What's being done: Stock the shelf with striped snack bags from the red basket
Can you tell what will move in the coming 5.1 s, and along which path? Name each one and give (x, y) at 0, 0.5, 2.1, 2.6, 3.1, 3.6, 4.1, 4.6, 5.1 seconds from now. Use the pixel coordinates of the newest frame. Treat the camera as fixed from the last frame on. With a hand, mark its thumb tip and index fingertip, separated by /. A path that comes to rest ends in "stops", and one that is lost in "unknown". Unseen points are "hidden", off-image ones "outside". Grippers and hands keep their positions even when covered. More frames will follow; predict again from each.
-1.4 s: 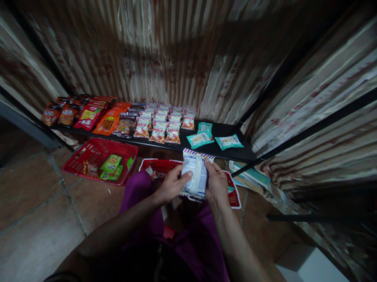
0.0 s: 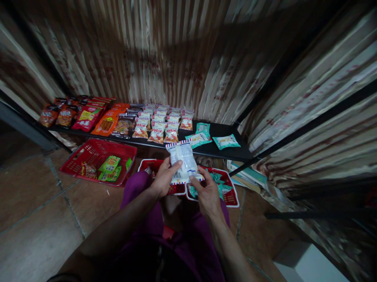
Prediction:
striped white snack bag: (183, 162) (182, 168) (181, 175) (187, 175) (193, 171) (198, 167) (194, 150) (191, 138) (193, 134)
teal snack packet: (198, 139) (198, 139) (198, 139) (198, 139) (198, 139) (198, 139) (198, 139) (209, 137) (222, 137)
teal snack packet: (226, 142) (226, 142) (226, 142) (226, 142) (226, 142) (226, 142) (226, 142) (226, 142) (243, 142)
left hand: (182, 161)/(179, 157) (179, 150)/(177, 151) unknown
right hand: (190, 176)/(194, 168) (192, 180)/(194, 170) (177, 200)/(186, 175) (183, 186)/(195, 170) (197, 181)/(201, 171) (203, 175)/(202, 170) (202, 151)/(196, 152) (195, 140)/(191, 137) (208, 133)/(206, 132)

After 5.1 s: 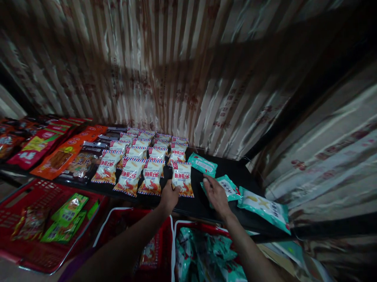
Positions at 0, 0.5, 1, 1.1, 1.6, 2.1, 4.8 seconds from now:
striped white snack bag: (182, 179) (180, 166) (179, 165) (178, 165) (177, 163) (176, 164) (172, 170)
striped white snack bag: (149, 253) (149, 253) (149, 253) (149, 253) (149, 253) (149, 253) (164, 244)
teal snack packet: (226, 189) (218, 191) stops
left hand: (179, 187)/(178, 185) (175, 177)/(169, 167) (178, 185)/(171, 170) (178, 185)/(172, 171) (177, 185)/(172, 171) (178, 192)/(174, 174) (145, 263)/(145, 260)
right hand: (204, 180)/(202, 176) (185, 172)/(187, 166) (186, 172)/(187, 167) (185, 172)/(186, 166) (184, 171)/(185, 167) (183, 173)/(185, 168) (156, 276)/(168, 249)

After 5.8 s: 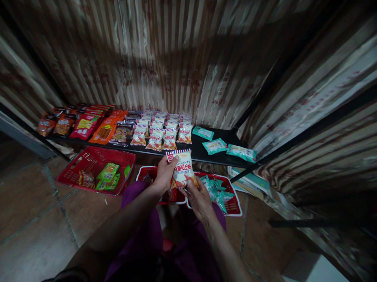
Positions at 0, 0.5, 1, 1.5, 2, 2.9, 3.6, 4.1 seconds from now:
left hand: (179, 156)/(177, 157) (178, 154)/(176, 156) (186, 171)/(183, 163) (185, 162)/(182, 162) (183, 161)/(179, 162) (179, 170)/(173, 166) (179, 171)/(175, 166) (175, 169)/(172, 163)
right hand: (189, 180)/(191, 175) (185, 183)/(190, 182) (188, 183)/(193, 180) (190, 185)/(193, 183) (185, 188)/(188, 187) (214, 202)/(209, 197) unknown

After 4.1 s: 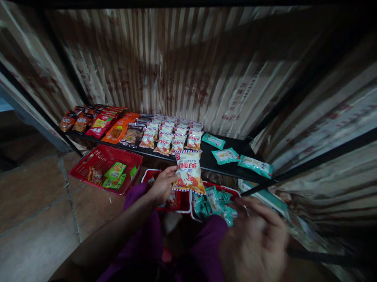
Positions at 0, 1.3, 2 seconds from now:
striped white snack bag: (188, 172) (200, 177) (183, 183)
left hand: (183, 176)/(180, 169) (185, 161)/(179, 164) (178, 161)/(176, 164)
right hand: (244, 227)/(251, 211) (201, 206)/(195, 198) (194, 202)/(193, 194)

